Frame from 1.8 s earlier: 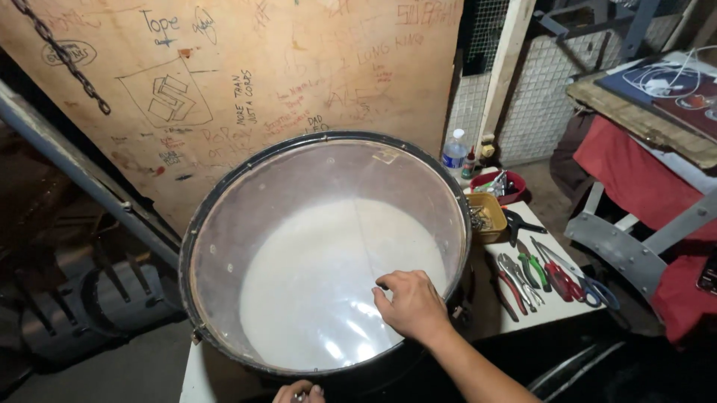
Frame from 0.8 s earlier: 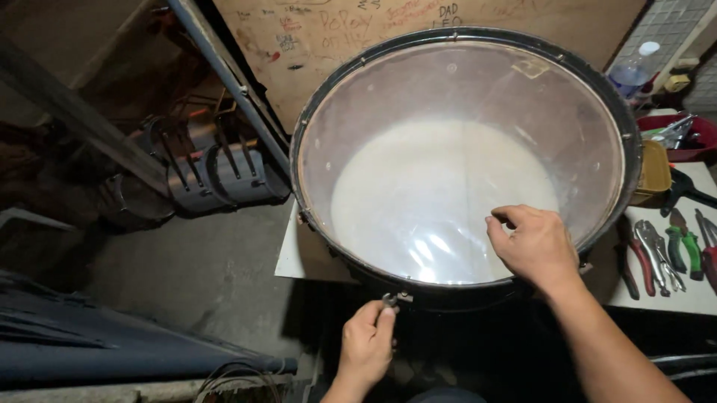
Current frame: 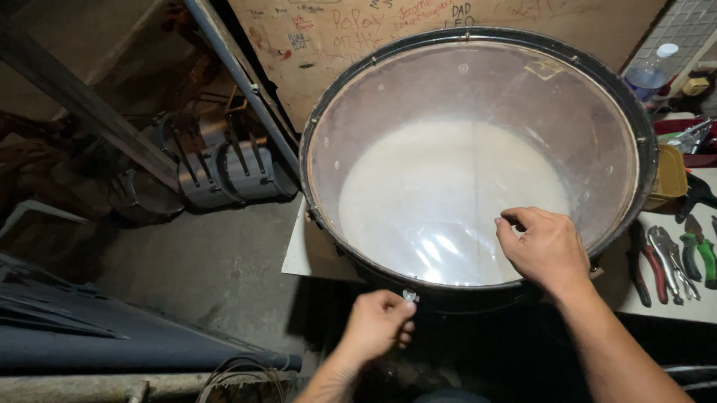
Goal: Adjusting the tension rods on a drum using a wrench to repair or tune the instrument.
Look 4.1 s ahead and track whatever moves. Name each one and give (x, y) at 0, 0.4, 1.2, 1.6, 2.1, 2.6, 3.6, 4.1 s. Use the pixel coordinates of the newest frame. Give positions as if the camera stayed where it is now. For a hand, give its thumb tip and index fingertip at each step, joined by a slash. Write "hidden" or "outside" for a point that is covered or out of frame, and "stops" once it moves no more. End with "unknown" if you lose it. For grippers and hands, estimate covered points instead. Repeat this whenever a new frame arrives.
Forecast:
silver combination wrench: (389, 313) (378, 307) (358, 289) (433, 339) (371, 296) (427, 342) (446, 332) (366, 301)
left hand: (413, 305)/(409, 312) (402, 304)/(399, 303) (384, 292)/(381, 292) (422, 305)/(422, 314) (401, 296)/(393, 296) (416, 307)/(414, 316) (423, 297)/(424, 310) (388, 300)/(386, 298)

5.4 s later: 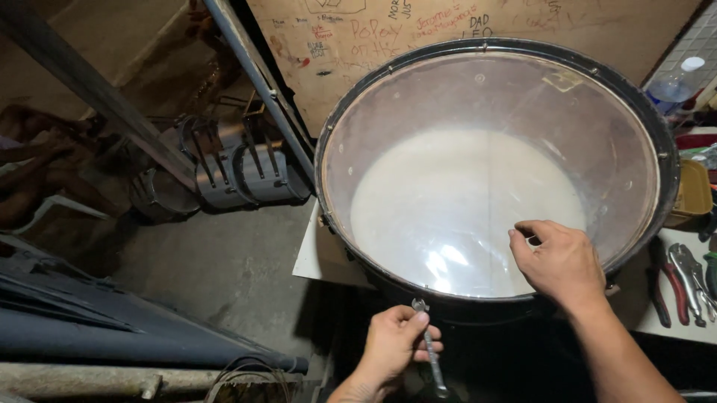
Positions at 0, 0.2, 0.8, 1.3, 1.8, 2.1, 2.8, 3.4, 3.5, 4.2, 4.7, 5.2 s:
silver combination wrench: (431, 349) (453, 342) (446, 349) (381, 320) (454, 343) (387, 311) (454, 343) (410, 347) (415, 349) (388, 300) (418, 354) (427, 347)
left hand: (426, 315)/(426, 322) (434, 308)/(435, 320) (433, 311)/(429, 321) (403, 314)/(401, 313) (434, 311)/(436, 320) (414, 311)/(411, 315) (435, 311)/(435, 320) (417, 320)/(420, 323) (422, 320)/(422, 324) (415, 301)/(400, 304) (419, 317)/(420, 322) (426, 310)/(423, 320)
right hand: (514, 234)/(516, 231) (517, 234)/(517, 230) (517, 234)/(519, 228) (518, 236)/(519, 230) (516, 236)/(518, 230) (517, 235)/(519, 231) (516, 236)/(517, 231) (515, 235)/(517, 228) (515, 236)/(517, 229) (518, 243)/(519, 235) (537, 261)/(536, 260) (548, 259)/(545, 263)

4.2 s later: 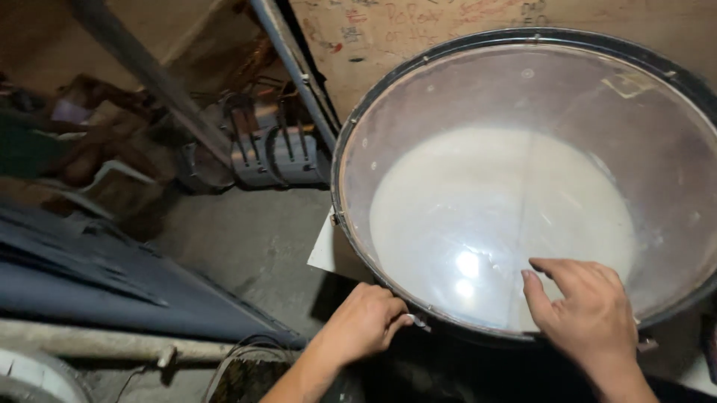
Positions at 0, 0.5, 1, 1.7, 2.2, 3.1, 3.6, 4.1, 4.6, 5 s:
silver combination wrench: (384, 313) (409, 372) (419, 368) (424, 369) (381, 319) (443, 369) (348, 311) (333, 288) (305, 228) (306, 248)
large black drum with clear head: (529, 190) (529, 190) (529, 190) (529, 190) (529, 190) (529, 190) (529, 190) (492, 204) (486, 189) (500, 186)
left hand: (411, 319)/(397, 319) (416, 333)/(418, 338) (425, 329)/(420, 338) (423, 335)/(422, 342) (408, 324)/(401, 331) (432, 330)/(429, 340) (386, 312)/(377, 310) (367, 275)/(346, 266) (322, 208)/(322, 193) (326, 228)/(316, 225)
right hand: (532, 274)/(535, 266) (546, 304)/(546, 302) (560, 303)/(556, 307) (515, 288)/(520, 277) (520, 283)/(526, 270) (519, 280)/(525, 271) (632, 240)/(643, 229) (665, 282)/(690, 306) (549, 343)/(577, 337) (581, 339)/(590, 324)

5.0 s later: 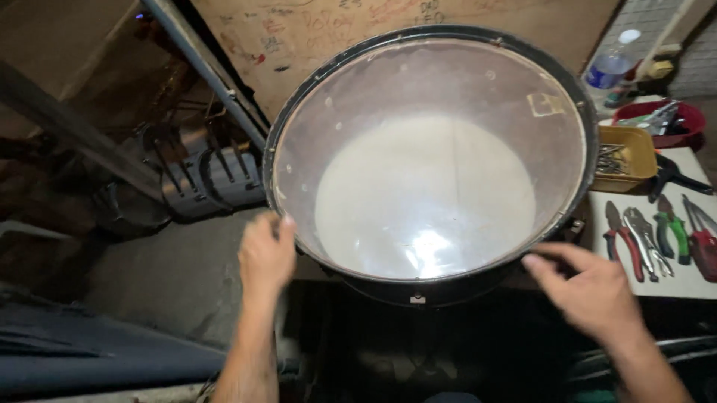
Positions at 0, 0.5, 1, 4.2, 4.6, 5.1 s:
silver combination wrench: (272, 249) (435, 344) (422, 339) (410, 306) (434, 351) (459, 330)
left hand: (290, 223)/(278, 224) (425, 317)/(429, 325) (424, 312)/(430, 318) (400, 319)/(401, 320) (429, 317)/(425, 323) (430, 303)/(432, 314)
right hand: (531, 264)/(535, 251) (522, 185)/(525, 177) (512, 189)/(514, 180) (447, 299)/(446, 304) (536, 180)/(536, 170) (506, 193)/(510, 187)

